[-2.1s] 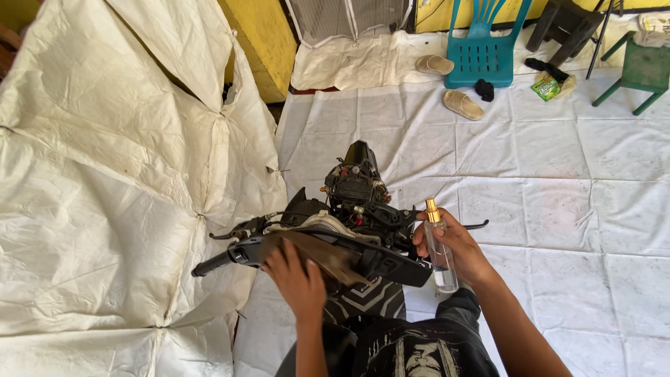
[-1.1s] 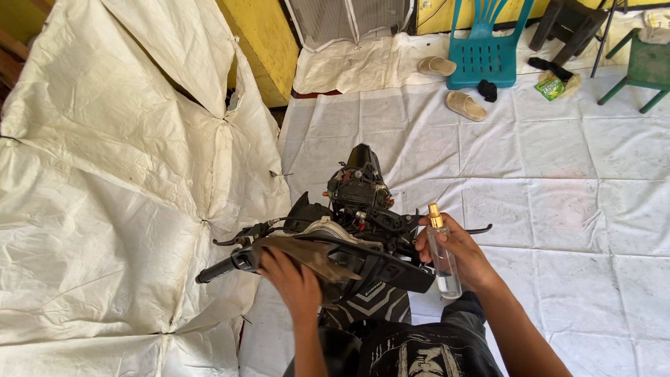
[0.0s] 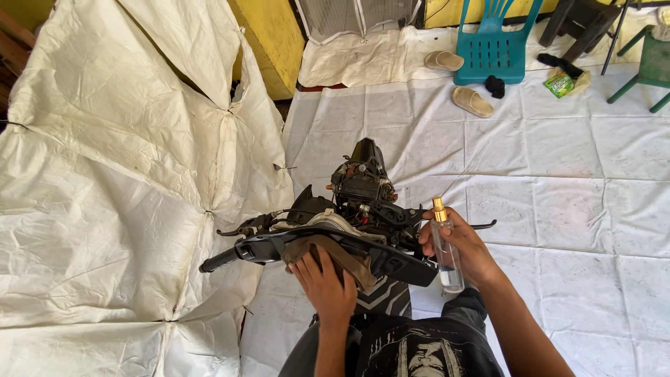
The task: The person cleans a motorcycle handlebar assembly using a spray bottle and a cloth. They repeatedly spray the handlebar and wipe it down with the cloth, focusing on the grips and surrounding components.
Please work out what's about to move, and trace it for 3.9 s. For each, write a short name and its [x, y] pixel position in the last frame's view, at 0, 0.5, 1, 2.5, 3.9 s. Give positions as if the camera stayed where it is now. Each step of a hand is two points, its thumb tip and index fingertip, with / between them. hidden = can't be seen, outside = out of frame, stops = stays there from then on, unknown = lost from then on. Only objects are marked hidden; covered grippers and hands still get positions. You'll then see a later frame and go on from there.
clear spray bottle with gold nozzle: [446, 248] [447, 248] [446, 250] [426, 258] [431, 273]
left hand: [346, 271]/[321, 247] [331, 264]/[309, 241] [372, 269]/[349, 247] [358, 273]/[346, 253] [331, 256]/[315, 244]
right hand: [442, 227]/[424, 216] [442, 227]/[425, 216] [441, 229]/[424, 217] [410, 258]/[411, 230] [416, 266]/[413, 261]

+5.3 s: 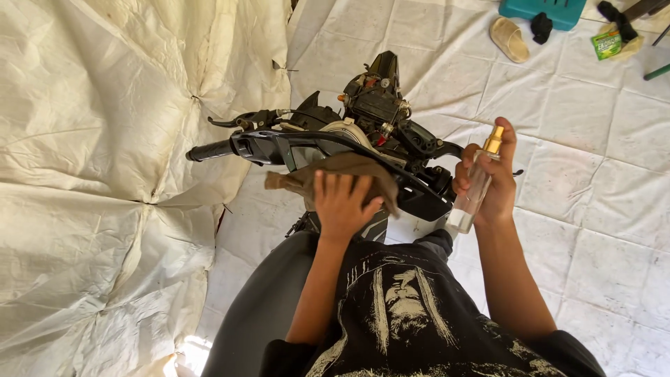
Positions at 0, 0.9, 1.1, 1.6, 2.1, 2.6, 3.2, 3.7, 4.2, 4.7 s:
brown cloth: [339, 180] [346, 185] [371, 204] [356, 195] [350, 197] [330, 171] [340, 172] [314, 167] [320, 169] [330, 182]
clear spray bottle with gold nozzle: [475, 183] [470, 186] [462, 187] [460, 182] [466, 181] [476, 181] [492, 178] [482, 178] stops
left hand: [382, 196]/[368, 170] [363, 194]/[350, 173] [423, 222]/[406, 203] [380, 200]/[354, 182] [382, 198]/[358, 174] [347, 171]/[314, 152] [356, 186]/[332, 158] [329, 165]/[295, 145] [328, 173]/[301, 152] [331, 186]/[304, 166]
right hand: [485, 155]/[502, 124] [469, 158]/[480, 124] [459, 159]/[472, 121] [452, 154]/[457, 119] [461, 149]/[462, 124] [479, 148]/[488, 119] [500, 146]/[509, 117] [482, 145]/[487, 115] [485, 146]/[494, 117] [488, 146]/[497, 117]

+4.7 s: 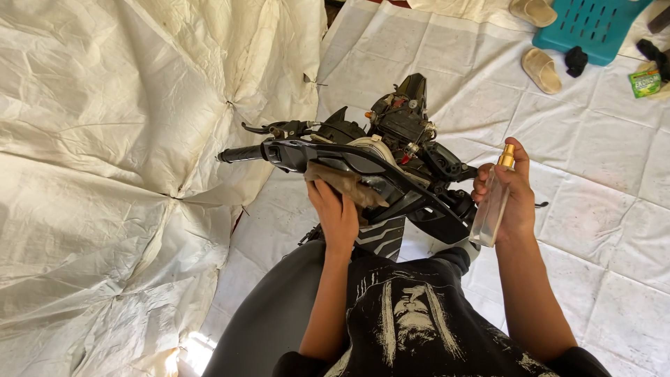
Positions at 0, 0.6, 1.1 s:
brown cloth: [342, 187] [356, 186] [355, 188]
left hand: [342, 192]/[318, 171] [379, 202]/[366, 185] [374, 198]/[361, 180]

